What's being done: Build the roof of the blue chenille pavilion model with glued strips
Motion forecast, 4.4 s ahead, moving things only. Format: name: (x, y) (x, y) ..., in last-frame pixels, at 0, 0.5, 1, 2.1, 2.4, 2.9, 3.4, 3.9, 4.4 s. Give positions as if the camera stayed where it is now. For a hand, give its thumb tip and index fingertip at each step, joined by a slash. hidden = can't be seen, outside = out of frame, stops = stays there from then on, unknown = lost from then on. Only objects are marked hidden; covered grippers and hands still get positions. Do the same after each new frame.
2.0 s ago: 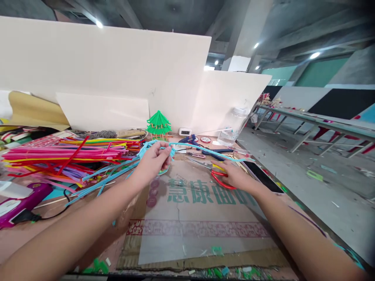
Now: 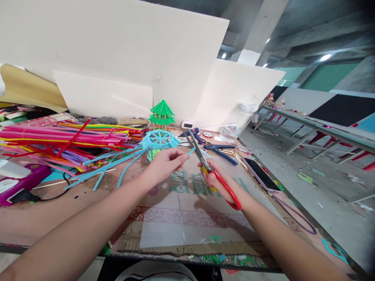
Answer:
scissors with red and yellow handles: hidden (217, 162) (222, 164) (225, 167) stops
long blue chenille strip: (196, 148) (194, 166) (194, 166) (194, 166) (194, 166) (194, 166) (194, 166) (194, 166) hidden
short blue chenille piece: hidden (185, 161) (184, 172) (184, 172) (184, 172) (183, 172) (182, 171) (189, 165) (191, 164)
left hand: (189, 156)/(184, 163) (182, 162)/(180, 169) (178, 167)/(178, 172) (181, 176)/(183, 165) (183, 181)/(184, 171) (182, 185)/(179, 172) (177, 187)/(179, 174) (185, 168)/(184, 172) (189, 166)/(189, 171)

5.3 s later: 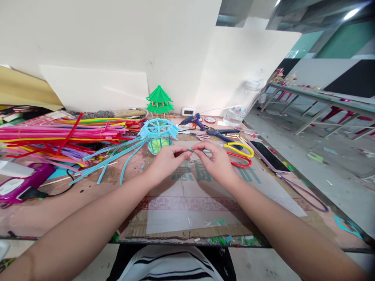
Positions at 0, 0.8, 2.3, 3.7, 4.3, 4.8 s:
left hand: (191, 153)/(192, 158) (193, 153)/(193, 159) (192, 150)/(191, 160) (188, 144)/(186, 156) (188, 145)/(187, 156) (188, 140)/(186, 152)
right hand: (196, 150)/(192, 151) (197, 149)/(192, 150) (198, 152)/(190, 153) (200, 146)/(196, 146) (197, 148)/(194, 150) (220, 140)/(218, 141)

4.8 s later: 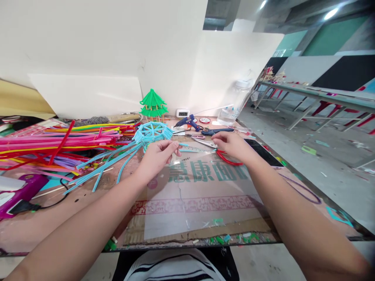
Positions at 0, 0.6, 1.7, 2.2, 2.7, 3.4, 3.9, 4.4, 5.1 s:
short blue chenille piece: (184, 145) (186, 150) (187, 151) (187, 151) (188, 151) (188, 152) (187, 151) (185, 152) (178, 140)
left hand: (181, 142)/(180, 154) (185, 151)/(185, 161) (187, 156)/(189, 161) (187, 155)/(191, 159) (186, 151)/(187, 161) (185, 149)/(184, 160) (185, 149)/(182, 160) (185, 159)/(186, 158) (180, 142)/(179, 143)
right hand: (214, 140)/(211, 141) (192, 150)/(186, 150) (194, 151)/(188, 152) (194, 151)/(188, 152) (193, 150)/(187, 152) (193, 148)/(190, 146) (190, 152)/(191, 156) (188, 157)/(187, 160) (224, 149)/(218, 140)

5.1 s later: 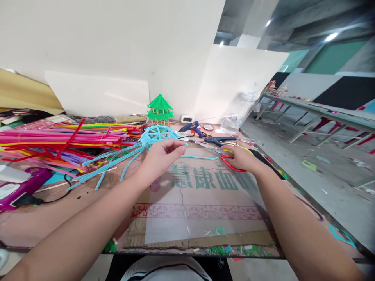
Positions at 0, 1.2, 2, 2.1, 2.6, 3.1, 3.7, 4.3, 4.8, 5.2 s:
scissors with red and yellow handles: (221, 151) (197, 156) (210, 145) (216, 144) (216, 151) (225, 156) stops
long blue chenille strip: (199, 158) (199, 158) (199, 158) (199, 158) (199, 158) (192, 156) (208, 148) (218, 142) (216, 143) (207, 145)
short blue chenille piece: (186, 145) (179, 145) (183, 139) (182, 139) (180, 144) (181, 147) (185, 153) (190, 157) (190, 161) (189, 161)
left hand: (188, 147)/(186, 148) (179, 144)/(184, 143) (181, 140)/(181, 144) (180, 141)/(181, 144) (178, 146)/(175, 151) (180, 151)/(178, 155) (188, 157)/(184, 161) (191, 161)/(189, 164) (192, 164)/(190, 168) (190, 164)/(188, 170)
right hand: (227, 157)/(222, 148) (189, 165)/(192, 152) (203, 151)/(206, 142) (212, 151)/(212, 141) (215, 153)/(211, 147) (208, 154)/(202, 153) (213, 147)/(209, 144) (192, 156)/(192, 159) (193, 154)/(195, 157) (191, 156)/(190, 155)

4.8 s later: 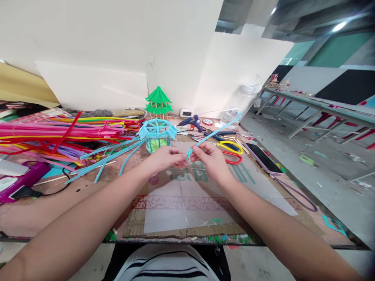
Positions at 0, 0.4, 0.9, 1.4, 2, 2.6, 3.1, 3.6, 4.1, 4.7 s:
long blue chenille strip: (214, 133) (206, 136) (212, 134) (216, 132) (214, 132) (208, 132) (212, 129) (214, 126) (223, 122) (204, 116)
short blue chenille piece: (189, 155) (188, 155) (189, 157) (192, 153) (188, 158) (188, 157) (189, 158) (189, 157) (193, 154) (188, 146)
right hand: (192, 148)/(193, 151) (190, 150)/(189, 148) (189, 151)/(190, 157) (194, 147)/(194, 153) (188, 151)/(191, 157) (190, 150)/(191, 157) (189, 151)/(192, 157) (190, 151)/(194, 159) (191, 149)/(195, 157) (213, 144)/(211, 144)

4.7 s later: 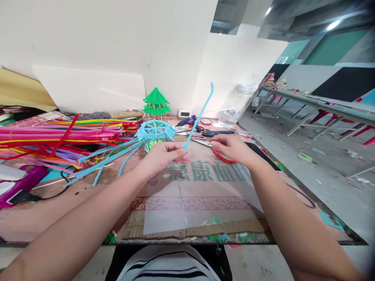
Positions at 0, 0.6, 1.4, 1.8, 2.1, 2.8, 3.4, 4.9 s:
scissors with red and yellow handles: (217, 148) (217, 148) (186, 148) (186, 150) (190, 150) (197, 150) (202, 154) (199, 157)
long blue chenille strip: (200, 116) (203, 112) (198, 101) (214, 109) (209, 109) (193, 128) (181, 143) (199, 128)
short blue chenille piece: (185, 146) (184, 143) (174, 134) (177, 139) (178, 140) (177, 140) (169, 137) (179, 147)
left hand: (190, 151)/(187, 155) (187, 147)/(185, 150) (174, 138)/(176, 142) (175, 144)/(179, 149) (176, 143)/(179, 149) (177, 144)/(178, 149) (172, 136)/(168, 136) (184, 151)/(180, 152)
right hand: (211, 144)/(209, 143) (223, 152)/(217, 141) (198, 160)/(194, 157) (199, 160)/(191, 159) (198, 160)/(192, 157) (198, 157)/(196, 156) (210, 158)/(199, 152) (191, 138)/(194, 138)

